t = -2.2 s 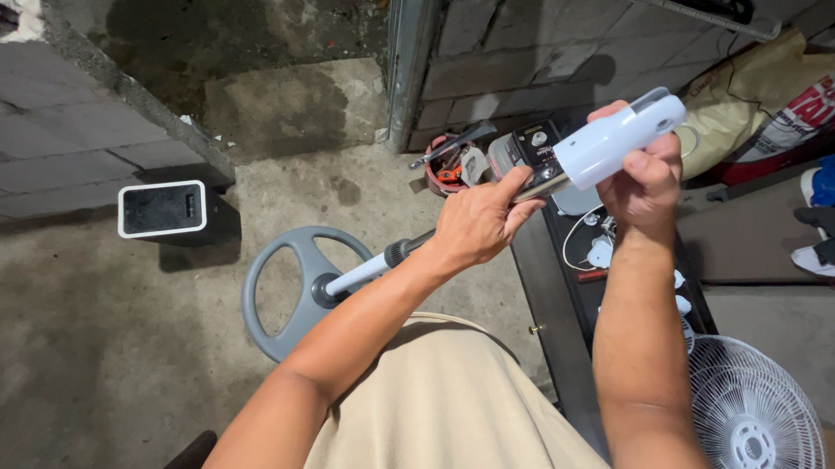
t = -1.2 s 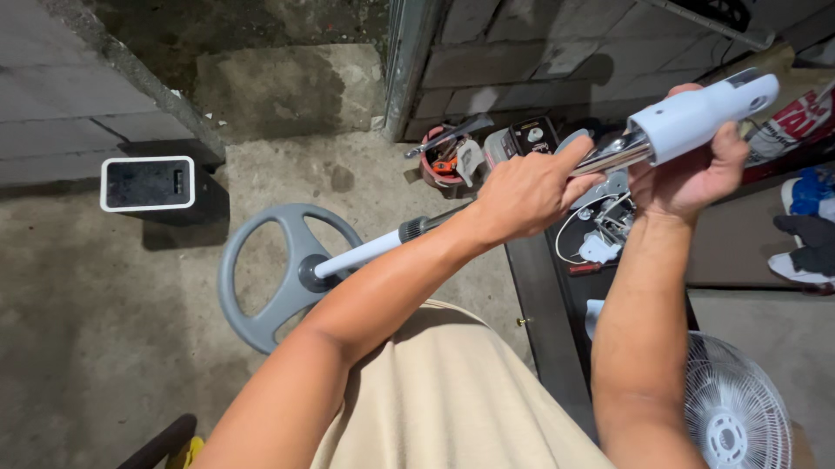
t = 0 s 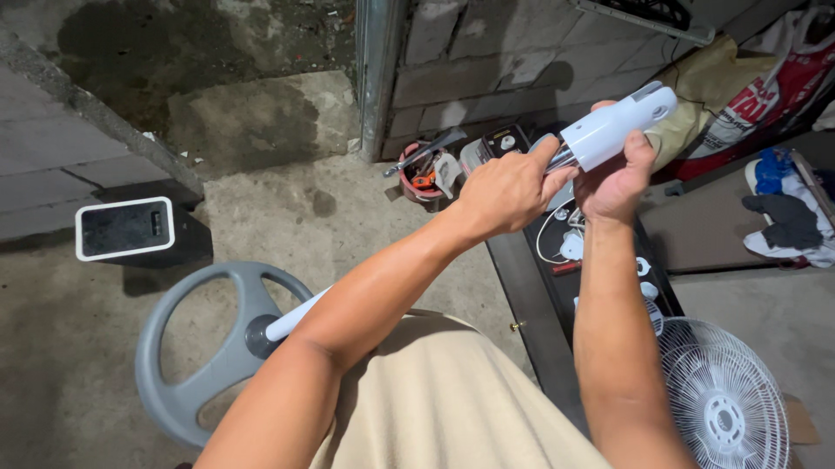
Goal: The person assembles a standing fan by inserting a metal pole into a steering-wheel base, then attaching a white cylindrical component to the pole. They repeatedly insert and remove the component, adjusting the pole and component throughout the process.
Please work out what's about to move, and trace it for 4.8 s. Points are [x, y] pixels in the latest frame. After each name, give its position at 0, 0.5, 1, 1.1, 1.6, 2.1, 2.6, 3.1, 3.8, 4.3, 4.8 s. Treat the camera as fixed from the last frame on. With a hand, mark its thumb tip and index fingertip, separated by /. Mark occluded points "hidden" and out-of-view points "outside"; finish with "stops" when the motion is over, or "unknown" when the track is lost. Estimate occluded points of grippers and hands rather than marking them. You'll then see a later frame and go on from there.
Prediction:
fan stand (metal pole with gray wheel-shaped base): [294, 318] [313, 275] [337, 263] [328, 266] [252, 194] [277, 99] [316, 33] [323, 74] [326, 135] [341, 143] [369, 138]
white cylindrical fan neck connector: [616, 126] [575, 135] hidden hidden hidden hidden hidden [409, 251] [400, 292] [401, 296] [407, 296]
left hand: [572, 171]/[547, 154] [538, 174]/[516, 159] [521, 214]/[506, 193] [506, 227]/[497, 207] [442, 256]/[446, 247] [441, 234]/[434, 238] [388, 143]/[385, 143] [354, 141]/[379, 160] [337, 177]/[368, 200] [346, 175]/[375, 203] [369, 169]/[395, 200]
right hand: [639, 133]/[606, 108] [572, 185]/[586, 196] [534, 213]/[518, 204] [527, 225]/[521, 215] [474, 257]/[479, 251] [442, 250]/[454, 243] [401, 223]/[411, 221] [437, 217]/[421, 209] [421, 248]/[418, 242] [413, 268]/[404, 264] [417, 278]/[412, 273]

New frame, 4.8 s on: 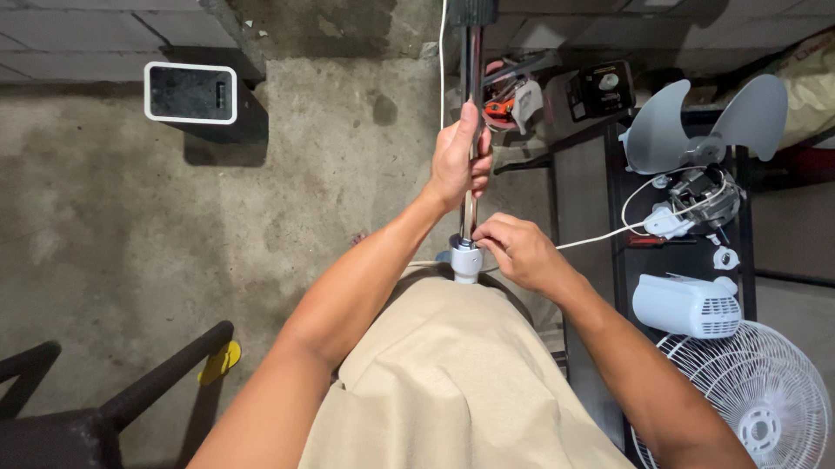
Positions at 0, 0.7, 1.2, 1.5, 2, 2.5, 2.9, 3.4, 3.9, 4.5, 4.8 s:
fan stand (metal pole with gray wheel-shaped base): [472, 65] [477, 72] [479, 74] [480, 74] [483, 74] [477, 74] [484, 72] [480, 73] [486, 74] [448, 66] [428, 78]
left hand: [463, 106]/[481, 149] [470, 101]/[483, 146] [469, 100]/[483, 146] [470, 101]/[484, 147] [472, 98]/[485, 144] [468, 98]/[481, 146] [475, 104]/[485, 152] [471, 100]/[484, 147] [474, 100]/[486, 146] [444, 88]/[463, 134] [425, 101]/[448, 140]
right hand: [482, 243]/[478, 237] [482, 245]/[477, 239] [483, 240]/[478, 239] [481, 242]/[478, 236] [483, 252]/[483, 248] [476, 249]/[481, 246] [479, 255]/[484, 252] [477, 257]/[482, 253] [474, 255]/[480, 251] [467, 263]/[470, 250] [467, 261]/[465, 241]

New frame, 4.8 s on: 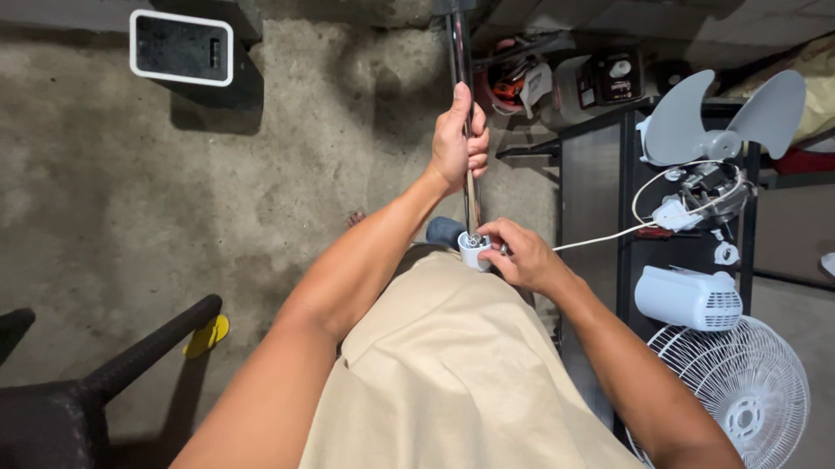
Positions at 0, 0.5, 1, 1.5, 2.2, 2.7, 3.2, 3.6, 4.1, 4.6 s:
fan stand (metal pole with gray wheel-shaped base): [459, 59] [469, 56] [475, 71] [454, 67] [397, 117] [402, 139] [404, 107] [415, 130] [482, 204] [588, 236]
white cylindrical fan neck connector: [474, 251] [458, 246] [464, 254] [473, 258] [500, 275] [503, 275] [500, 279] [527, 232] [584, 135] [600, 148]
left hand: [454, 84]/[474, 128] [470, 96]/[477, 142] [463, 112]/[473, 155] [446, 106]/[461, 146] [422, 171]/[439, 193] [427, 182]/[445, 202] [431, 161]/[448, 186] [460, 150]/[464, 172] [498, 144]/[534, 150] [518, 163]/[506, 141]
right hand: [483, 255]/[483, 234] [464, 251]/[473, 216] [489, 200]/[477, 206] [467, 206]/[459, 233] [467, 234]/[470, 252] [480, 215]/[478, 255] [507, 230]/[499, 236] [549, 274]/[605, 266] [515, 158]/[545, 148] [540, 161]/[564, 138]

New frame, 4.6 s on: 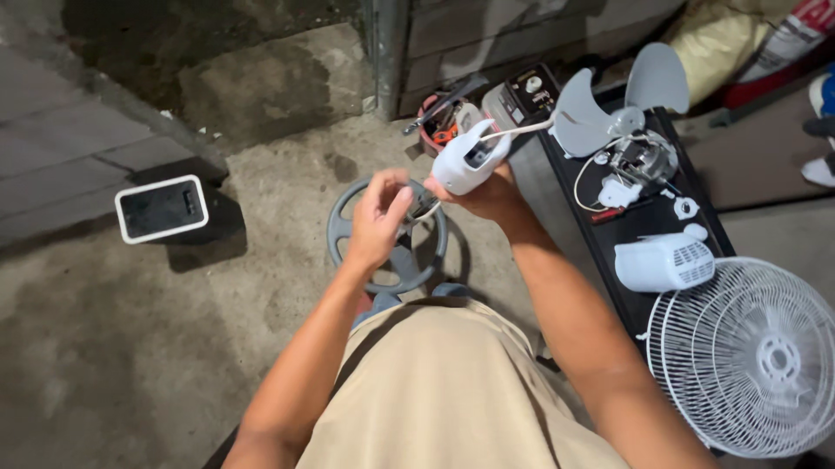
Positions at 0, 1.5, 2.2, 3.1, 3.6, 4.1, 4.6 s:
fan stand (metal pole with gray wheel-shaped base): [407, 234] [431, 220] [418, 223] [405, 226] stops
white cylindrical fan neck connector: [468, 159] [412, 185] [399, 198] [467, 133] [481, 165] [496, 166] [488, 177]
small white screw knob: [601, 158] [601, 158] [601, 158] [601, 158] [600, 166] [582, 155] [518, 182]
left hand: [417, 195]/[406, 181] [419, 207]/[415, 176] [415, 219]/[400, 191] [464, 161]/[446, 123] [489, 183]/[466, 166] [499, 172]/[500, 171] [498, 173]/[492, 186]
right hand: [428, 187]/[438, 163] [589, 195]/[588, 186] [579, 194]/[585, 193] [599, 168]/[605, 163] [597, 173]/[606, 170] [582, 160]/[592, 158] [503, 182]/[504, 171]

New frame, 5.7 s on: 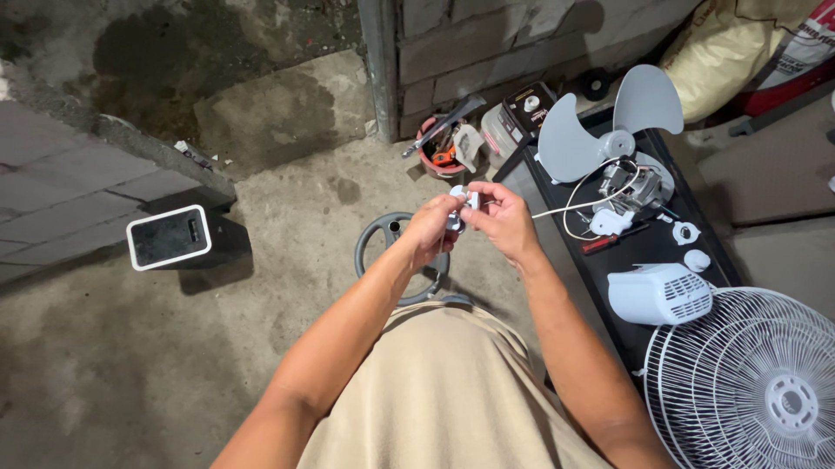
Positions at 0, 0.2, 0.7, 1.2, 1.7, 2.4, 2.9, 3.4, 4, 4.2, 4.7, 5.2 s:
white cylindrical fan neck connector: [457, 206] [453, 208] [447, 211] [446, 217] [448, 226] [459, 208] [456, 212] [460, 210] [466, 206] stops
small white screw knob: [474, 199] [473, 200] [477, 208] [482, 215] [474, 221] hidden hidden hidden hidden [508, 223] [498, 229] [515, 218]
left hand: [460, 199]/[462, 209] [457, 200]/[460, 211] [450, 208]/[455, 215] [449, 207]/[453, 218] [451, 211]/[458, 221] [446, 201]/[455, 182] [445, 194]/[447, 184] [451, 190]/[451, 182] [458, 190]/[458, 178] stops
right hand: [468, 210]/[468, 189] [466, 204]/[462, 196] [460, 206]/[458, 197] [459, 220]/[462, 208] [456, 212]/[456, 207] [462, 212]/[462, 205] [465, 214]/[466, 205] [469, 211]/[470, 204] [477, 209]/[475, 201] [479, 209]/[477, 200] [479, 212]/[479, 201] [497, 213]/[498, 195]

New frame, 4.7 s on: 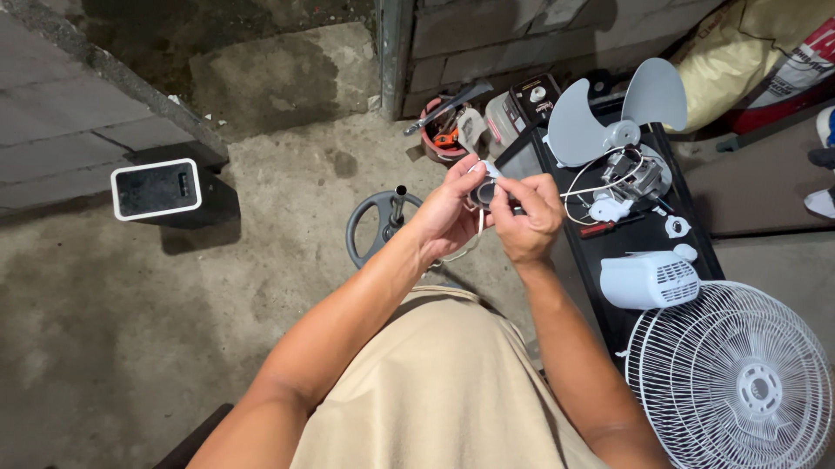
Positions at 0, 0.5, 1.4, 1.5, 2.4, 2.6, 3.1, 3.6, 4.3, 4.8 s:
small white screw knob: [518, 208] [534, 200] [506, 179] [506, 178] [503, 175] [502, 176] [499, 178] [498, 182] stops
left hand: [478, 165]/[479, 154] [474, 164]/[479, 154] [486, 201]/[479, 164] [486, 200]/[480, 164] [485, 199]/[481, 166] [485, 201]/[481, 168] stops
right hand: [498, 190]/[502, 178] [515, 193]/[519, 174] [507, 189]/[503, 162] [506, 190]/[500, 162] [504, 183]/[504, 177] [499, 183]/[503, 165] [499, 180]/[498, 164] [499, 179]/[503, 172] [501, 190]/[495, 166] [503, 195]/[495, 174]

